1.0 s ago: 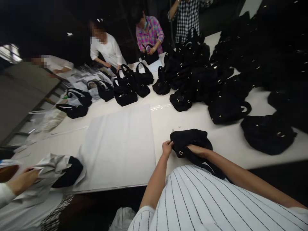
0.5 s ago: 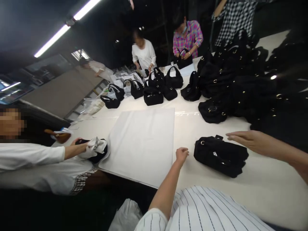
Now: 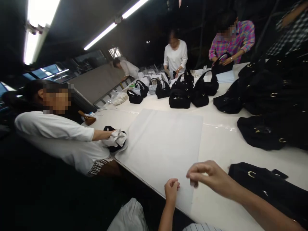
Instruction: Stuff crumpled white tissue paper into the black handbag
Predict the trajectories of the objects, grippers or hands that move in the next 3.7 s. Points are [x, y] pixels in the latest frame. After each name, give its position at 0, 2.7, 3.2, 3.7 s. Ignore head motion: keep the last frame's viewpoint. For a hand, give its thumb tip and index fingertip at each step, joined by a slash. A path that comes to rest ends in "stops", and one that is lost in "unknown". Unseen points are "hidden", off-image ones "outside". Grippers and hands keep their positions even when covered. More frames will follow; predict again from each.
white tissue paper sheet: [161, 151] [183, 163] [199, 174] [224, 167]
left hand: [180, 180]/[178, 181] [175, 148]/[176, 146] [200, 176]/[198, 165] [217, 170]/[210, 168]
right hand: [193, 177]/[191, 182] [206, 166]/[208, 173] [204, 161]/[202, 160] [252, 172]/[249, 160]

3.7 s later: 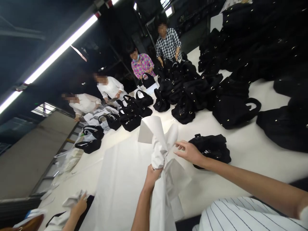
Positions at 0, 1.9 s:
white tissue paper sheet: [160, 164] [251, 143]
left hand: [164, 166]/[162, 168] [197, 143]/[195, 144]
right hand: [173, 153]/[172, 145] [259, 143]/[244, 134]

